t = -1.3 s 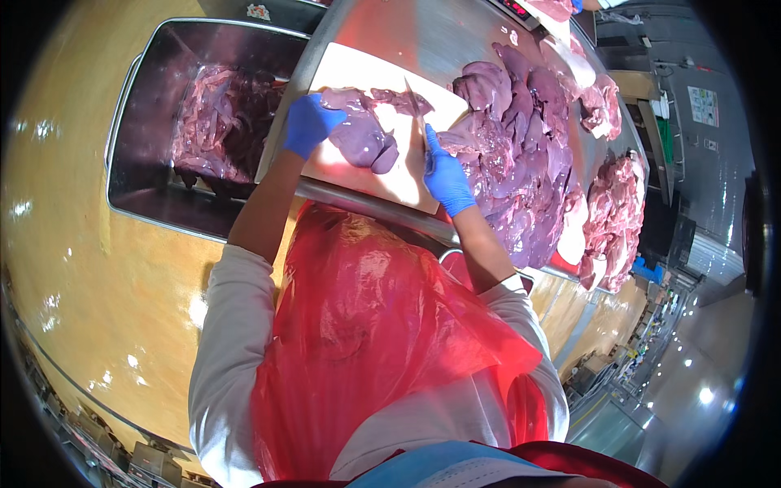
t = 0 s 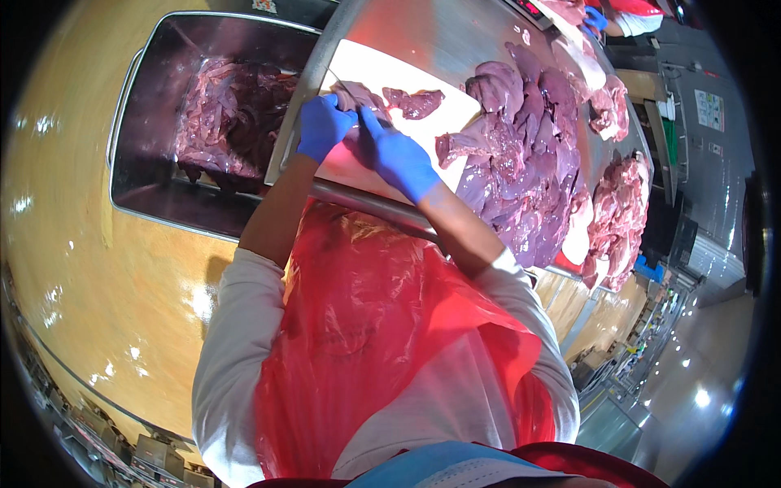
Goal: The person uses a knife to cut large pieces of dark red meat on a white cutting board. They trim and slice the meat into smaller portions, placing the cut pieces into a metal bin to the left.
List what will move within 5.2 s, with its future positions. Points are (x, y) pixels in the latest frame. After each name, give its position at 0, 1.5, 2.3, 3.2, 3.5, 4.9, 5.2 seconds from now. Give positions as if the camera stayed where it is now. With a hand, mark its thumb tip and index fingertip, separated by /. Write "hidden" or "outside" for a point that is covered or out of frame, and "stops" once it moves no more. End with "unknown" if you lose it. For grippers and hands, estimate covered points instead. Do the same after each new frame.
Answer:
knife with black handle: (355, 102) (491, 238) (440, 202) (437, 212) (464, 216) (472, 164) (492, 159)
veined dark red liver piece: (476, 144) (468, 140) (411, 134) (419, 129) stops
small liver slice: hidden hidden (373, 129) (377, 135) (219, 110) hidden hidden
large lobed liver: hidden hidden (479, 171) (479, 171) (479, 171) (501, 142) (548, 153)
left hand: (356, 109)/(344, 104) (424, 141)/(436, 119) (354, 155)/(363, 141) (376, 134)/(375, 131) (239, 83)/(240, 78) (521, 133)/(534, 133) (571, 152)/(578, 153)
right hand: (375, 145)/(370, 105) (470, 265)/(492, 254) (450, 248)/(454, 214) (453, 254)/(449, 224) (463, 256)/(478, 233) (474, 173)/(466, 163) (496, 156)/(485, 164)

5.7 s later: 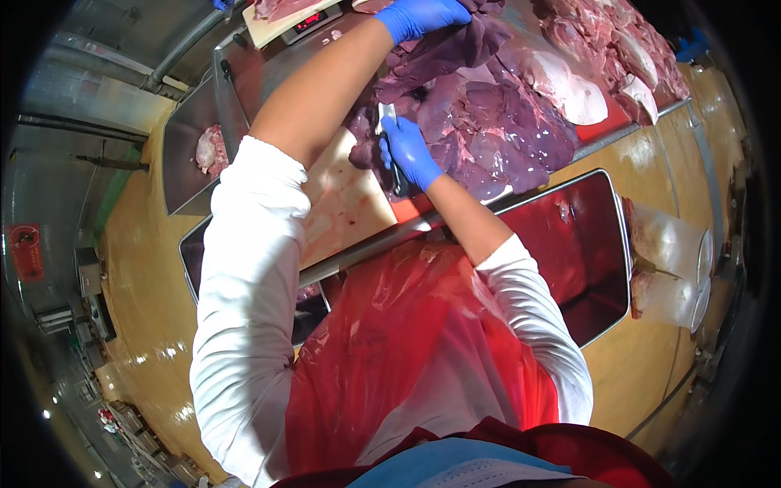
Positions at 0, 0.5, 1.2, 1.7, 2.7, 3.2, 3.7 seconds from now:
knife with black handle: (389, 128) (448, 191) (351, 205) (316, 190) (417, 233) (281, 209) (414, 236)
dark red liver piece: hidden (374, 133) (303, 205) (299, 201) (318, 209) (300, 200) (292, 236)
left hand: (465, 17)/(481, 2) (365, 122)/(365, 106) (269, 199)/(264, 202) (267, 199)/(274, 208) (284, 212)/(280, 212) (291, 213)/(289, 215) (257, 246)/(256, 243)
right hand: (382, 128)/(380, 142) (453, 207)/(454, 212) (392, 229)/(361, 202) (350, 205)/(323, 182) (457, 249)/(423, 232) (307, 223)/(290, 204) (457, 249)/(424, 231)

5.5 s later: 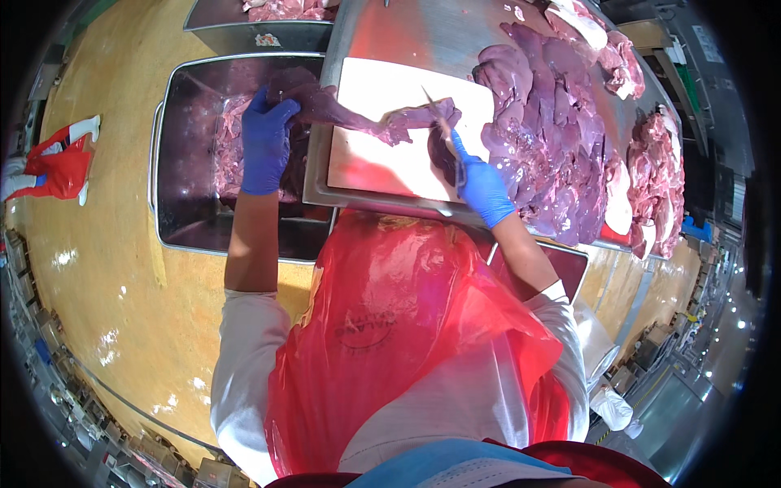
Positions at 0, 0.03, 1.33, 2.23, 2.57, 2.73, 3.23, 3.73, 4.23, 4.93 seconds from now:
knife with black handle: (444, 128) (437, 130) (521, 204) (533, 211) (531, 193) (527, 184) (518, 197) (520, 228) (515, 188) (511, 171)
honing steel with black handle: outside outside outside outside outside outside outside outside (389, 80) (400, 108)
left hand: (292, 111)/(289, 90) (295, 114)/(291, 93) (431, 143)/(434, 121) (313, 154)/(322, 148) (418, 123)/(426, 114) (433, 127)/(441, 120) (332, 48)/(329, 50) (388, 10)/(374, 11) (358, 3)/(361, 4) (391, 151)/(384, 142)
right hand: (461, 175)/(453, 130) (454, 176)/(447, 130) (512, 233)/(529, 211) (524, 238)/(539, 217) (520, 222)/(538, 199) (521, 214)/(538, 190) (502, 228)/(512, 221) (503, 250)/(514, 245) (504, 214)/(511, 204) (504, 201)/(511, 188)

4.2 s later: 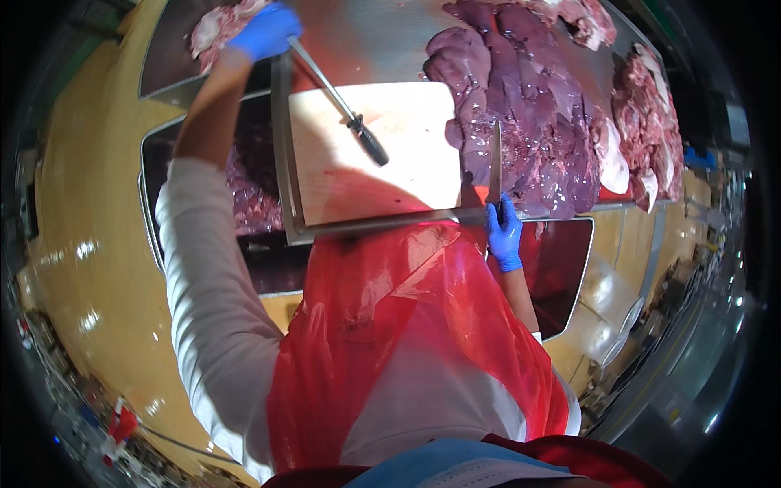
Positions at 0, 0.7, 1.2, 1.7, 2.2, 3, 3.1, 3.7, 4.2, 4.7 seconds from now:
knife with black handle: (495, 177) (487, 160) (487, 150) (490, 152) (494, 151) (448, 52) (420, 74) (345, 36) (328, 11) (382, 142)
honing steel with black handle: (339, 102) (352, 133) (347, 136) (345, 128) (343, 133) (355, 133) (356, 135) (357, 139) (343, 126) (351, 130)
left hand: (286, 34)/(290, 34) (358, 175)/(349, 168) (298, 177)/(298, 171) (343, 171)/(340, 171) (290, 180)/(276, 172) (354, 171)/(368, 179) (355, 173)/(368, 181) (356, 182)/(363, 193) stops
right hand: (488, 207)/(495, 194) (486, 193)/(491, 178) (488, 185)/(492, 168) (489, 185)/(493, 170) (491, 182)/(492, 174) (443, 56)/outside (417, 96)/(426, 43) (351, 41)/(344, 12) (339, 18)/outside (403, 160)/(375, 138)

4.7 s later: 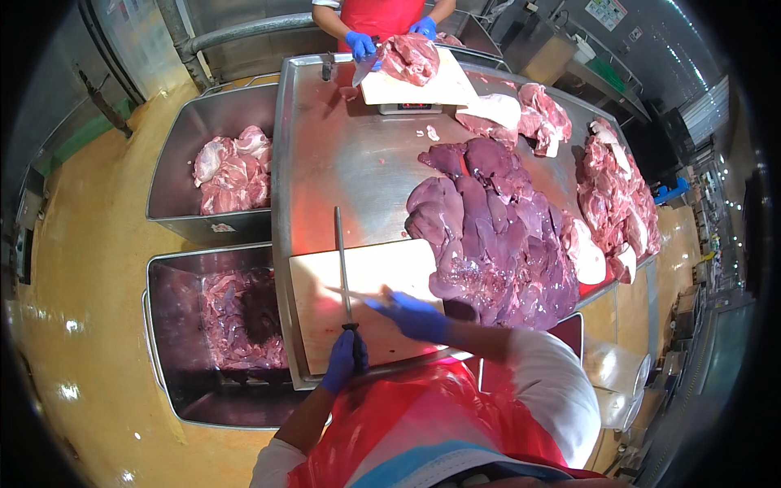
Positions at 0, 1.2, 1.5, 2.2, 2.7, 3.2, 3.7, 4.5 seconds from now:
knife with black handle: (372, 298) (494, 367) (517, 352) (515, 331) (509, 321) (508, 328) (502, 327) (498, 325)
honing steel with black handle: (344, 290) (320, 171) (320, 159) stops
dark red liver lobe: hidden (455, 298) (450, 286) (386, 269) (408, 267) (428, 286) (358, 296) (355, 297)
left hand: (347, 332)/(355, 342) (323, 203)/(315, 196) (458, 278)/(469, 259) (338, 266)/(313, 261) (409, 269)/(390, 259) (421, 285)/(416, 263) (333, 278)/(331, 260) (329, 284)/(319, 277)
right hand: (392, 311)/(366, 295) (495, 389)/(501, 361) (507, 380)/(522, 361) (510, 352)/(518, 334) (507, 345)/(515, 326) (505, 351)/(513, 332) (500, 348)/(508, 329) (491, 347)/(501, 330)

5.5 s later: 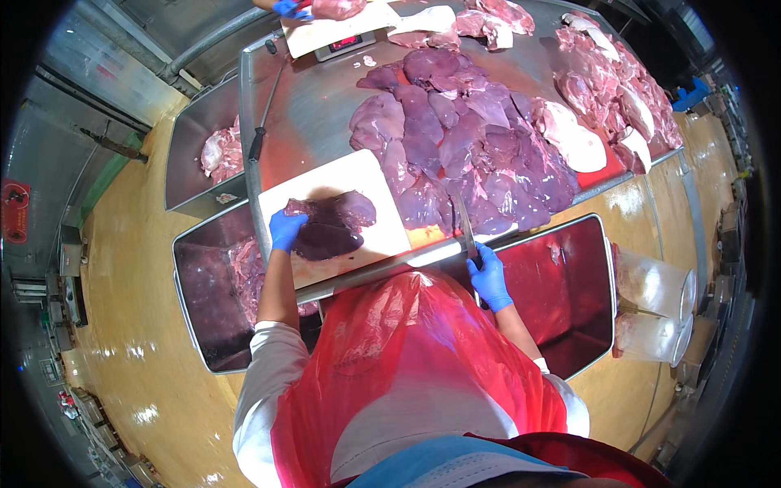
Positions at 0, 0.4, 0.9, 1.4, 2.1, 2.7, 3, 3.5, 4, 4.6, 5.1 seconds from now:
knife with black handle: (467, 234) (470, 236) (465, 229) (466, 232) (464, 230) (462, 232) (461, 233) (462, 232) (461, 231) (460, 231) (451, 210)
right hand: (470, 261)/(476, 243) (472, 262)/(479, 244) (467, 257)/(474, 238) (469, 260)/(473, 241) (468, 260)/(474, 240) (466, 262)/(471, 241) (466, 264)/(470, 244) (467, 264)/(471, 244) (466, 262)/(470, 242) (464, 262)/(469, 243) (458, 231)/(461, 214)

